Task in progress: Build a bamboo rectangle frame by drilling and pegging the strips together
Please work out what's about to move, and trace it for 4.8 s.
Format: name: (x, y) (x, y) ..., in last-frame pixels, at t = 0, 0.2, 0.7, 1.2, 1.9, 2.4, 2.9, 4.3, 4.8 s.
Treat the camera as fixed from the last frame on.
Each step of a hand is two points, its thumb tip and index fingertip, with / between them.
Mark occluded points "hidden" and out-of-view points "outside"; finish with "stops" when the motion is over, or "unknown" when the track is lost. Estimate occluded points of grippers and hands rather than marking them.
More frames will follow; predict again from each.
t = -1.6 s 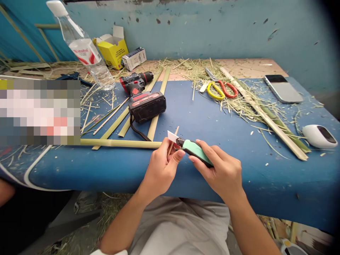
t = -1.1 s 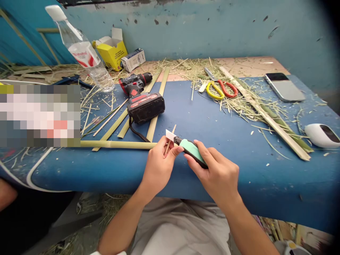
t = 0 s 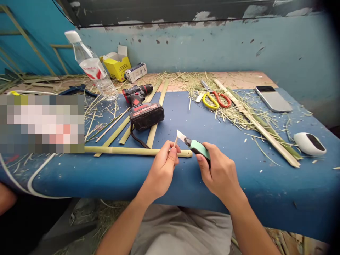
green and black utility knife: (200, 149) (194, 156) (196, 156) (196, 155) (209, 155) (196, 155) (209, 146) (198, 153) (200, 157)
thin whittled bamboo stick: (175, 144) (175, 150) (176, 148) (177, 147) (178, 144) (178, 145) (181, 154) (178, 148) (176, 148)
left hand: (178, 147)/(178, 157) (186, 151)/(183, 156) (183, 150)/(182, 158) unknown
right hand: (197, 157)/(199, 147) (188, 161)/(196, 152) (187, 160)/(201, 160) (192, 156)/(203, 161) (197, 159)/(206, 148) (186, 159)/(199, 158) (196, 149)/(210, 154) (195, 150)/(207, 154) (190, 158)/(202, 153)

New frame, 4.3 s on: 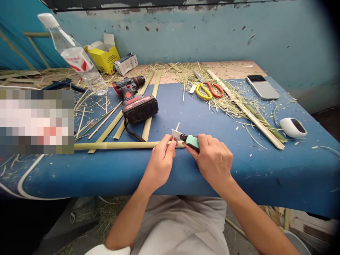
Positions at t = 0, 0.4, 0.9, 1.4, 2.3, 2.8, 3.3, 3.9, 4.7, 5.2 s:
green and black utility knife: (193, 142) (195, 145) (194, 144) (195, 145) (194, 144) (194, 145) (202, 137) (203, 136) (193, 146) (195, 145)
right hand: (190, 139)/(201, 143) (185, 147)/(196, 142) (186, 144)/(198, 145) (184, 146)/(197, 143) (188, 141)/(201, 142) (183, 148)/(195, 143) (193, 137)/(205, 136) (192, 138)/(203, 137) (184, 149)/(193, 146) (184, 148)/(195, 143)

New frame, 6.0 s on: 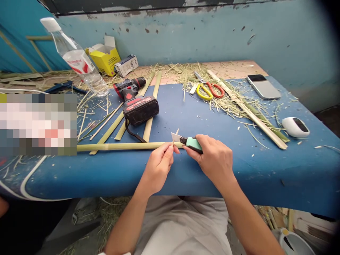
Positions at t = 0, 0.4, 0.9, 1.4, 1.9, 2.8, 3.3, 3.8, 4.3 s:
green and black utility knife: (194, 145) (203, 140) (204, 138) (203, 138) (198, 144) (203, 141) (197, 147) (206, 138) (206, 137)
thin whittled bamboo stick: (174, 141) (175, 139) (173, 140) (174, 141) (175, 142) (177, 141) (178, 137) (140, 130) (63, 159)
left hand: (175, 144)/(178, 153) (174, 145)/(177, 155) (174, 146)/(176, 154) (177, 147)/(177, 152) (177, 146)/(179, 152) (179, 147)/(180, 148) (180, 146)/(181, 148) (142, 138)/(148, 140) (78, 129)/(81, 126)
right hand: (185, 147)/(197, 145) (192, 141)/(203, 138) (194, 138)/(206, 136) (193, 140)/(204, 136) (188, 144)/(199, 142) (194, 140)/(205, 137) (188, 147)/(198, 141) (197, 138)/(209, 133) (196, 138)/(208, 135)

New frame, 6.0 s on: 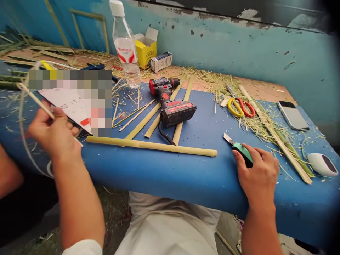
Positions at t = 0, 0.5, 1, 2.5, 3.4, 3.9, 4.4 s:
green and black utility knife: (242, 152) (251, 159) stops
thin whittled bamboo stick: (51, 115) hidden hidden (238, 201) (233, 198) (228, 195) (235, 198)
long bamboo strip with drilled hole: (151, 146) (151, 146) (150, 144) (135, 153) (145, 172) (142, 157) (140, 171)
right hand: (236, 153)/(244, 144) (227, 174)/(238, 168) unknown

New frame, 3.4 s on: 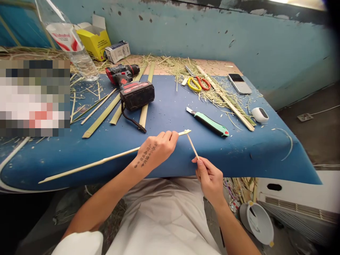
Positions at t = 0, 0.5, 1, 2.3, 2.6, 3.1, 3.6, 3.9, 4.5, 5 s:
green and black utility knife: (209, 123) (209, 123) (209, 123) (188, 132) (187, 132) (187, 132) (187, 131) (188, 132) (185, 133) (183, 134)
thin whittled bamboo stick: (197, 156) (191, 154) (192, 151) (166, 132) (166, 132) (166, 132) (166, 131) (167, 133) (166, 130) (165, 129)
long bamboo strip with drilled hole: (116, 157) (110, 143) (104, 151) (109, 150) stops
left hand: (172, 137)/(171, 143) (166, 131)/(168, 134) (174, 127)/(176, 121) (174, 130)/(172, 138) (175, 129)/(170, 139) (175, 129)/(172, 138) (176, 127)/(171, 137) (176, 128)/(174, 136) (173, 127)/(171, 136) (173, 126)/(168, 138)
right hand: (197, 162)/(192, 162) (192, 159)/(188, 165) (192, 158)/(183, 163) (181, 135)/(185, 122) (180, 136)/(185, 123) (181, 134)/(185, 122) (182, 133)/(187, 121) (182, 134)/(184, 122) (180, 135)/(186, 123) (179, 135)/(185, 124)

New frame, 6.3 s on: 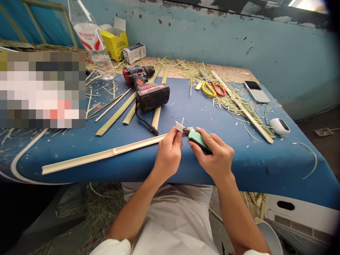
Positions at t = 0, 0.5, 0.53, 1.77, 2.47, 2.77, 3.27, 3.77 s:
left hand: (183, 130)/(184, 140) (188, 131)/(184, 140) (189, 131)/(184, 140) (185, 129)/(188, 126) (188, 130)/(189, 127) (187, 129)/(191, 130) (189, 128)/(191, 138) (185, 129)/(187, 125)

